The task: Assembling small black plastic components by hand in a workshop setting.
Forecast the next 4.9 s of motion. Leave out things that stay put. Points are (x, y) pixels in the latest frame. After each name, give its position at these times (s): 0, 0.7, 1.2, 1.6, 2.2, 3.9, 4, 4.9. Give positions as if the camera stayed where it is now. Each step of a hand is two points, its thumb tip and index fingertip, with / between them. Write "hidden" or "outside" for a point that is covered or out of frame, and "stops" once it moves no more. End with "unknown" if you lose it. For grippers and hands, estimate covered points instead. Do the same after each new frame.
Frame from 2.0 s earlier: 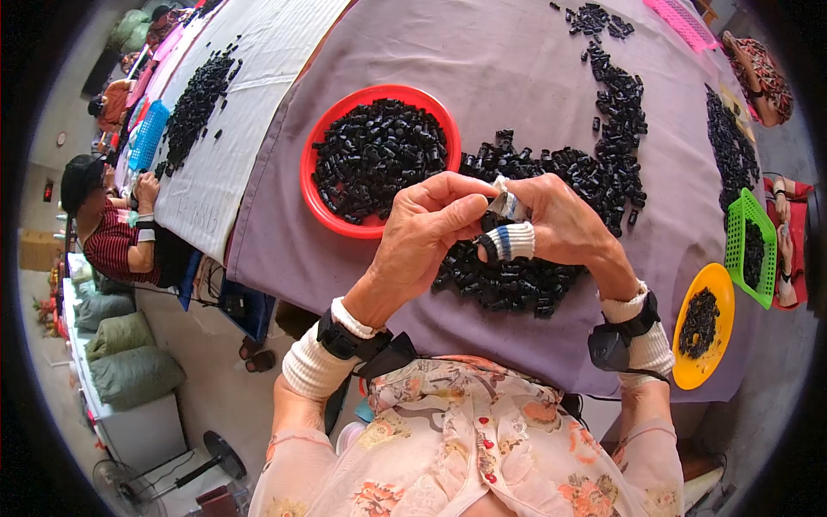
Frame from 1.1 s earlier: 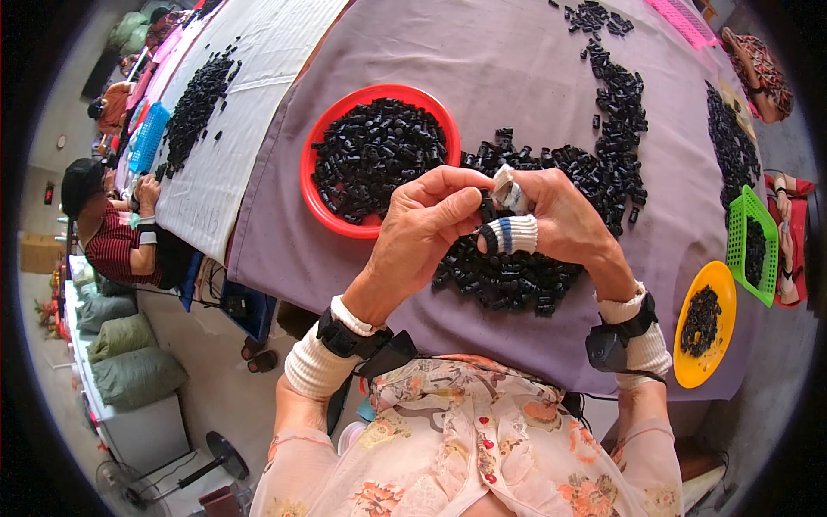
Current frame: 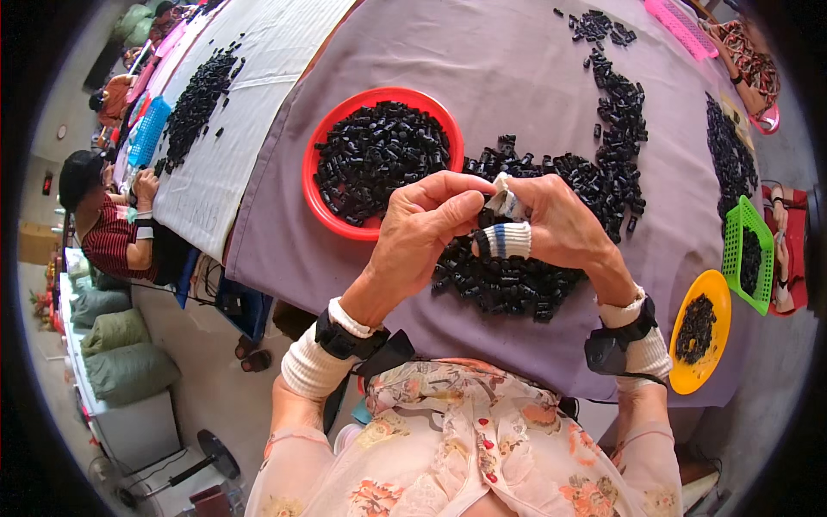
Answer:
small black plastic cap: (487, 211) (490, 210) (486, 207) (486, 208) (407, 180) hidden hidden hidden
small black plastic cap: hidden hidden hidden hidden hidden (527, 193) (522, 194) (496, 218)
left hand: (473, 192)/(489, 185) (475, 199)/(491, 186) (474, 199)/(489, 187) (474, 198)/(488, 187) (389, 168)/(403, 155) (520, 198)/(526, 178) (516, 199)/(522, 179) (483, 219)/(490, 200)
right hand: (481, 245)/(506, 217) (488, 240)/(509, 215) (485, 244)/(503, 221) (483, 243)/(500, 220) (506, 233)/(532, 229) (553, 225)/(559, 222) (547, 225)/(553, 219) (502, 222)/(508, 209)

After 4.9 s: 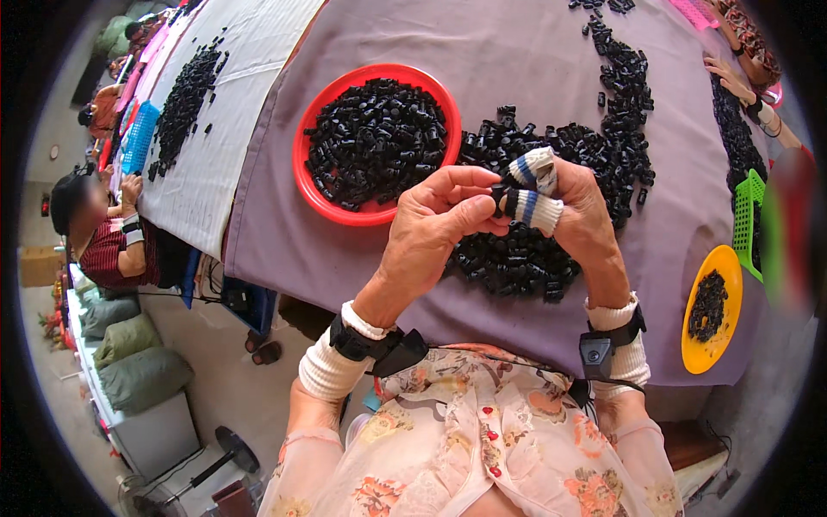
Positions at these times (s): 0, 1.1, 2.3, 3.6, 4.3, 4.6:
right hand: (506, 200)/(511, 186) (494, 236)/(510, 210) (494, 246)/(513, 219) (493, 238)/(511, 214) stops

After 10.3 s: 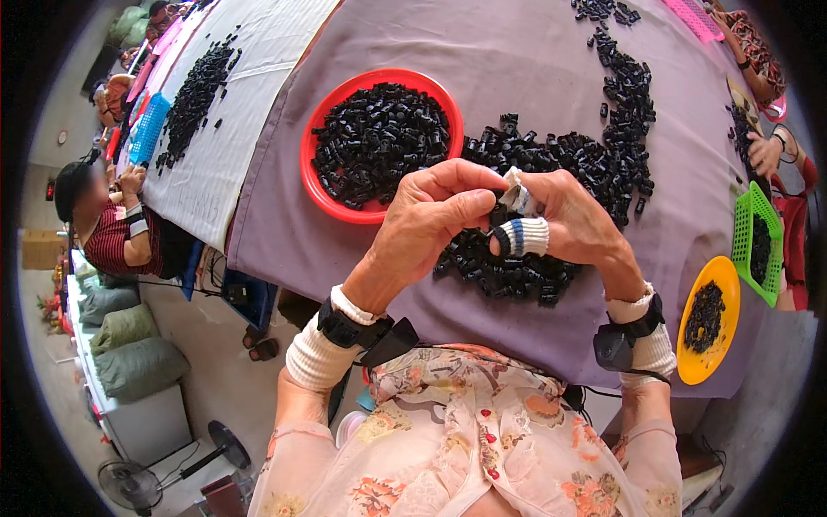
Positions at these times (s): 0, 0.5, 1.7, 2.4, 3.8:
small black plastic cap: (499, 207) (496, 206) (494, 199) (491, 196) (407, 196)
left hand: (485, 193)/(497, 180) (480, 195)/(494, 176) (478, 191)/(493, 172) (484, 204)/(489, 179) (413, 211)/(421, 178)
right hand: (491, 243)/(515, 215) (491, 238)/(513, 212) (490, 235)/(507, 213) (491, 225)/(508, 207) (486, 227)/(490, 225)

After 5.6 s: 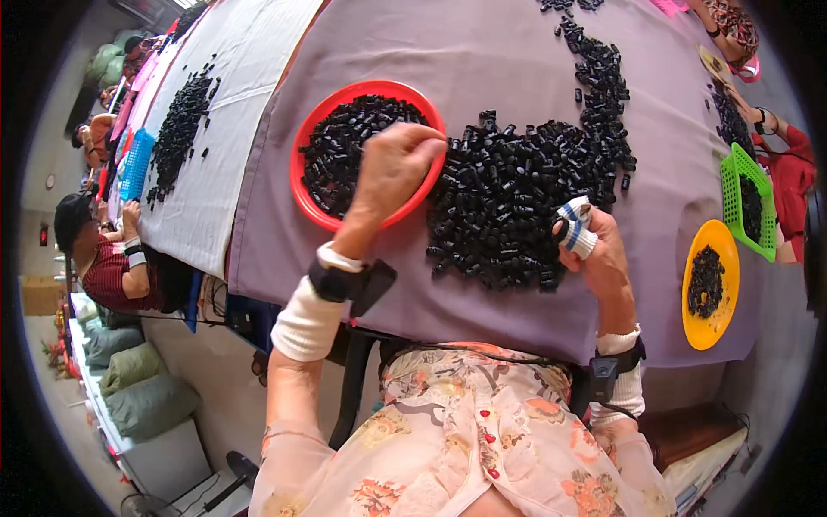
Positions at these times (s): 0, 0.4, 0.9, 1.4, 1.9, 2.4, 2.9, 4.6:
small black plastic cap: hidden hidden (497, 186) (459, 176) (459, 182) (463, 178) (472, 190) (481, 189)
left hand: (425, 140)/(424, 133) (506, 190)/(504, 177) (498, 198)/(497, 178) (435, 166)/(461, 156) (442, 168)/(465, 158) (455, 181)/(465, 163) (454, 179)/(471, 166) (460, 173)/(477, 164)
right hand: (558, 226)/(558, 228) (553, 225)/(554, 227) (504, 189)/(511, 181) (468, 211)/(489, 188) (464, 215)/(479, 196) (470, 207)/(483, 184) (474, 209)/(487, 187) (478, 212)/(491, 195)

